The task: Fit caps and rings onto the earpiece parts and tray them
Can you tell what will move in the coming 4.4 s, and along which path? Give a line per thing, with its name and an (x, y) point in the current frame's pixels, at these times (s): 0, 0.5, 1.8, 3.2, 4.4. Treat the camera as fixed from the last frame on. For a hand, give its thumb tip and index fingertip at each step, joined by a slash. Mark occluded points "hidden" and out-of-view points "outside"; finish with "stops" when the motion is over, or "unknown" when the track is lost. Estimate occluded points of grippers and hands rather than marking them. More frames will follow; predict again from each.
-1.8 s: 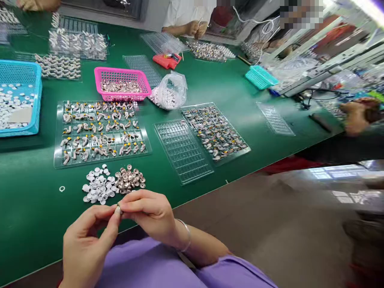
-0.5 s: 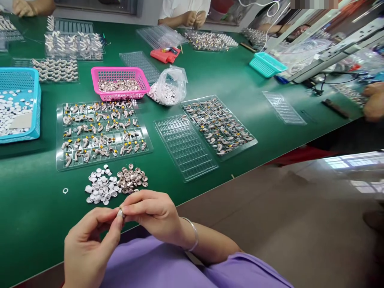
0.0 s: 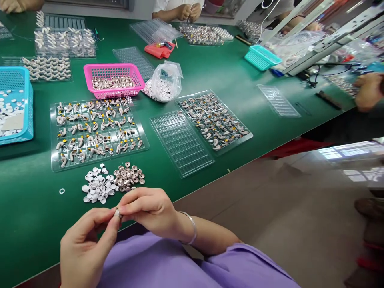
white earpiece with rose-gold ring: (118, 214) (117, 214) (127, 205) (127, 195) (128, 202)
left hand: (118, 221)/(119, 220) (118, 221)/(117, 216) (129, 206)/(135, 222) (131, 197)/(133, 218) (129, 208)/(131, 226)
right hand: (122, 218)/(116, 220) (122, 219)/(119, 220) (129, 210)/(130, 200) (132, 196)/(128, 192) (131, 208)/(131, 202)

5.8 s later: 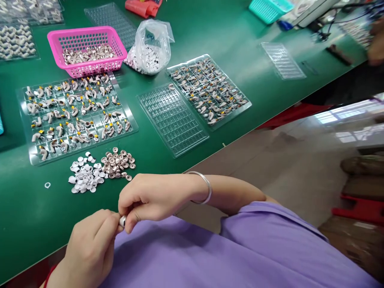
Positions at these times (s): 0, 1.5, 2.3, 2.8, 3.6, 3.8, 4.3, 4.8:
white earpiece with rose-gold ring: (123, 222) (120, 219) (112, 210) (110, 205) (110, 195) (109, 196) (106, 201) (99, 202)
left hand: (107, 225)/(120, 237) (109, 223)/(120, 234) (114, 217)/(118, 229) (108, 205)/(117, 225) (110, 200)/(116, 220) (108, 200)/(114, 219) (105, 202)/(112, 217) (98, 199)/(107, 219)
right hand: (120, 235)/(129, 228) (118, 233)/(135, 230) (111, 227)/(121, 210) (111, 209)/(104, 204) (112, 193)/(109, 196) (113, 194)/(106, 194) (113, 199)/(105, 193) (109, 208)/(104, 195)

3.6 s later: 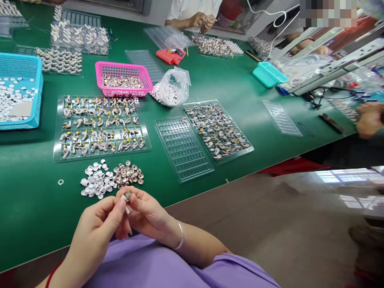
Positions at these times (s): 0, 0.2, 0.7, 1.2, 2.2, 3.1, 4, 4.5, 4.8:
white earpiece with rose-gold ring: (126, 199) (125, 200) (124, 203) (118, 202) (121, 204) (123, 204) stops
left hand: (126, 203)/(126, 226) (125, 203)/(125, 224) (124, 203)/(124, 220) (120, 199)/(121, 221) (117, 199)/(119, 219) (123, 208)/(120, 202) (121, 206)/(119, 198) (121, 207)/(123, 203) (118, 211)/(125, 200)
right hand: (131, 197)/(122, 201) (131, 198)/(119, 198) (133, 202)/(122, 196) (128, 209)/(123, 197) (132, 211)/(124, 203) (135, 213)/(136, 214) (130, 205)/(126, 199) (133, 204)/(124, 199) (127, 203)/(127, 198)

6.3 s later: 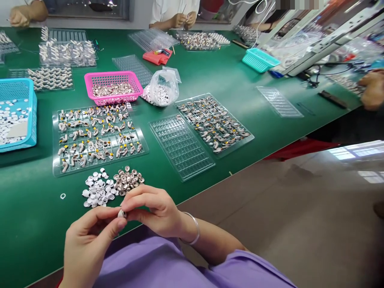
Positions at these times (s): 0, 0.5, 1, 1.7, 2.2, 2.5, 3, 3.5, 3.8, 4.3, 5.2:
white earpiece with rose-gold ring: (122, 214) (122, 211) (127, 210) (134, 205) (130, 206) (130, 206) (127, 208) (126, 212) (125, 213) (126, 216) (123, 217)
left hand: (125, 220)/(121, 214) (124, 218)/(123, 212) (130, 215)/(128, 215) (134, 209)/(134, 208) (132, 211)/(132, 209) (131, 212)/(130, 209) (130, 216)/(128, 212) (128, 218)/(127, 215) (127, 220)/(125, 216) (126, 223)/(124, 219) (123, 222)/(121, 216)
right hand: (127, 217)/(121, 214) (123, 216)/(121, 211) (127, 217)/(130, 207) (133, 211)/(138, 203) (130, 212)/(134, 204) (130, 212)/(132, 203) (129, 215)/(129, 207) (128, 219)/(129, 215) (129, 222)/(130, 214) (131, 227)/(131, 218) (127, 228)/(126, 218)

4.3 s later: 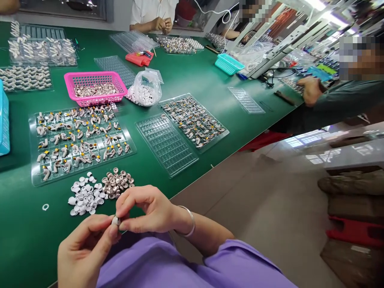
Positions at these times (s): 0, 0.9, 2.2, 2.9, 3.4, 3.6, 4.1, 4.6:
white earpiece with rose-gold ring: (116, 222) (113, 223) (116, 232) (120, 244) (123, 243) (121, 248) (118, 221) (110, 214)
left hand: (117, 230)/(113, 226) (113, 229)/(111, 223) (113, 241)/(117, 238) (112, 249)/(122, 248) (112, 244)/(125, 242) (113, 246)/(126, 247) (112, 227)/(115, 217) (118, 222)/(112, 210)
right hand: (121, 233)/(121, 223) (117, 234)/(116, 224) (123, 242)/(123, 229) (121, 252)/(124, 243) (122, 253)/(129, 253) (121, 255)/(129, 255) (118, 239)/(121, 229) (109, 231)/(109, 214)

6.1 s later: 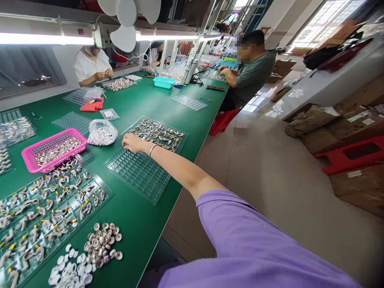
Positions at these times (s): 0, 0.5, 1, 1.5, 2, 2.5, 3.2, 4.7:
white earpiece with rose-gold ring: (124, 146) (129, 154) stops
white earpiece with yellow component: (95, 200) (95, 200) (94, 202) (93, 278) (113, 267) (105, 274) (103, 287) outside
right hand: (123, 147)/(122, 142) (105, 198)/(99, 201) (99, 200)/(98, 205) (95, 280)/(96, 283) (119, 276)/(118, 269) (113, 277)/(113, 282) outside/(103, 284) outside

